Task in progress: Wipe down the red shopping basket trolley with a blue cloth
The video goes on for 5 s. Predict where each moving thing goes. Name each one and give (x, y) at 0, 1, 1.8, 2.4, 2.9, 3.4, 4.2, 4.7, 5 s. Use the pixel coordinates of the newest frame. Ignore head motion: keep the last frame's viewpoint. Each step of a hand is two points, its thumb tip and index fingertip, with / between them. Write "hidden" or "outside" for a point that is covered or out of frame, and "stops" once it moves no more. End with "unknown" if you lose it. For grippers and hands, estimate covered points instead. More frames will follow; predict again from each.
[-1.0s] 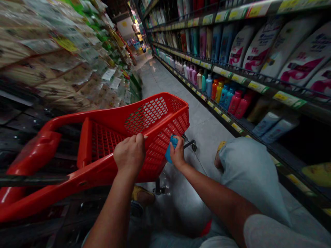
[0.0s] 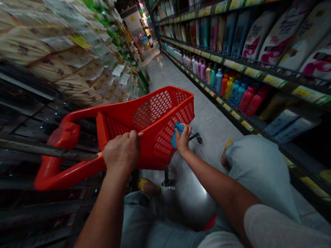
red shopping basket trolley: (142, 134) (138, 135) (138, 137) (138, 136) (132, 131) (124, 136) (134, 141) (142, 137) (139, 143)
blue cloth: (176, 134) (147, 148) (147, 169) (157, 158) (147, 154) (161, 140) (151, 124) (167, 108) (144, 124)
left hand: (138, 137)/(133, 144) (112, 167)/(116, 157) (62, 171)/(81, 173) (83, 165)/(98, 175) (132, 164)/(133, 148) (148, 163)/(133, 142) (111, 160)/(98, 144) (125, 164)/(109, 150) (139, 174)/(123, 155)
right hand: (175, 135)/(176, 129) (153, 146)/(147, 138) (148, 165)/(148, 156) (158, 150)/(159, 142) (142, 148)/(136, 136) (148, 141)/(146, 137) (148, 125)/(155, 123) (152, 109)/(161, 109) (138, 129)/(146, 126)

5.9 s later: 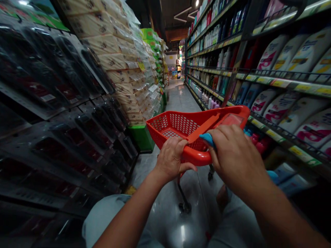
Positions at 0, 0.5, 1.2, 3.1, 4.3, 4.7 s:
red shopping basket trolley: (187, 132) (186, 135) (181, 139) hidden (177, 133) (178, 135)
blue cloth: (208, 139) (213, 145) (267, 158) (196, 136) (208, 136) (204, 158)
left hand: (197, 177)/(189, 143) (212, 170)/(198, 139) (197, 149)/(185, 140) unknown
right hand: (208, 143)/(206, 141) (219, 143)/(216, 142) (225, 132)/(220, 130) (202, 139)/(200, 130) (208, 138)/(213, 132) (209, 150)/(210, 149)

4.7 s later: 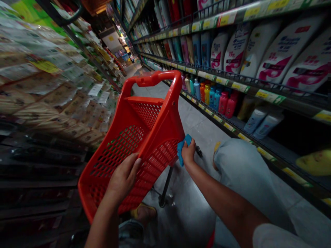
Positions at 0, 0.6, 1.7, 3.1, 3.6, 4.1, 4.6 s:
red shopping basket trolley: (137, 145) (137, 142) (137, 142) (136, 140) (140, 136) stops
blue cloth: (183, 147) (146, 164) (162, 166) (153, 179) (141, 200) (169, 190) (176, 183)
left hand: (139, 160)/(139, 155) (124, 181)/(126, 182) (124, 191)/(130, 186) (127, 185)/(134, 192) (119, 202)/(127, 196) (147, 189)/(149, 182) (137, 183)/(137, 179)
right hand: (185, 137)/(186, 134) (152, 163)/(146, 154) (163, 163)/(162, 155) (155, 185)/(153, 173) (149, 200)/(142, 190) (169, 183)/(169, 174) (176, 169)/(179, 161)

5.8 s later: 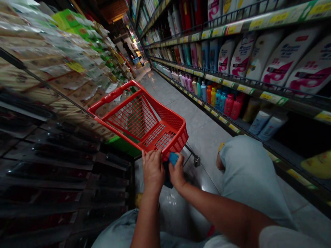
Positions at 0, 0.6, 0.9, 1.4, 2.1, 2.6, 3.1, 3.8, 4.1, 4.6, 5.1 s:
red shopping basket trolley: (147, 127) (145, 123) (140, 120) (141, 116) (135, 126) (132, 141) (127, 149) (126, 146) (128, 143) (131, 142) (130, 138)
blue cloth: hidden (178, 154) (180, 141) (188, 132) (198, 126) (184, 126) (173, 138) (169, 136) (177, 137) (161, 154) (141, 165)
left hand: (160, 157)/(163, 150) (156, 146)/(157, 140) (159, 141)/(160, 140) (156, 139)/(154, 133) (133, 137)/(132, 133) (114, 153)/(112, 146) (102, 165)/(100, 159) (105, 166)/(103, 160) (110, 163)/(106, 159) (114, 156)/(113, 154) (120, 151)/(118, 152)

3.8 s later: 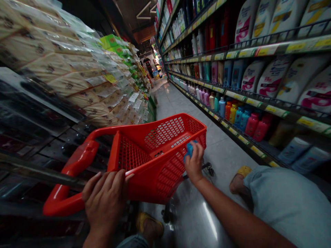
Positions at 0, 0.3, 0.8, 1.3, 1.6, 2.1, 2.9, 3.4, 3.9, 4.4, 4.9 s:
red shopping basket trolley: (147, 157) (151, 154) (154, 153) (154, 150) (155, 151) (155, 153) (151, 155) (146, 161) (132, 172) (130, 183) (143, 180)
blue cloth: (189, 152) (196, 153) (177, 169) (158, 179) (169, 179) (147, 181) (158, 167) (134, 204) (172, 175) (144, 211) (142, 200)
left hand: (127, 177)/(125, 170) (131, 174)/(128, 169) (137, 167)/(136, 164) (144, 163)/(141, 164) (146, 162)/(142, 164) (78, 193)/(95, 187) (116, 201)/(123, 186) (107, 214)/(125, 195) (141, 212)/(134, 192) (156, 219)/(140, 198) (124, 217)/(103, 200)
right hand: (191, 157)/(192, 144) (195, 156)/(197, 148) (179, 172)/(179, 162) (161, 178)/(153, 175) (173, 181)/(172, 169) (156, 181)/(147, 172) (161, 167)/(158, 152) (147, 199)/(128, 191) (176, 181)/(160, 179) (159, 204)/(149, 209) (158, 201)/(140, 196)

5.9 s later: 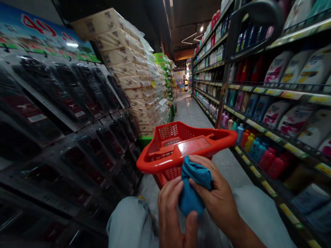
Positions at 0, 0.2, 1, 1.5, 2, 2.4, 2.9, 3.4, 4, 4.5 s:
red shopping basket trolley: (184, 152) (184, 152) (184, 152) (184, 152) (186, 151) (188, 148) (189, 148) (187, 149) (185, 149) (185, 144)
blue cloth: (193, 185) (198, 190) (206, 207) (234, 158) (218, 142) (213, 152) (209, 170) (230, 154) (210, 151) (225, 156)
left hand: (190, 213)/(181, 185) (191, 206)/(188, 183) (197, 204)/(192, 190) (152, 173)/(152, 157) (147, 161)/(155, 169) (177, 183)/(179, 167) (192, 181)/(187, 159) (178, 163)/(174, 154) (177, 155)/(177, 155) (185, 152)/(184, 150)
right hand: (189, 179)/(189, 162) (203, 180)/(195, 166) (212, 208)/(196, 184) (232, 147)/(232, 134) (216, 149)/(213, 132) (211, 158)/(208, 147) (215, 175)/(204, 161) (229, 163)/(221, 148) (216, 157)/(208, 144) (224, 160)/(225, 155)

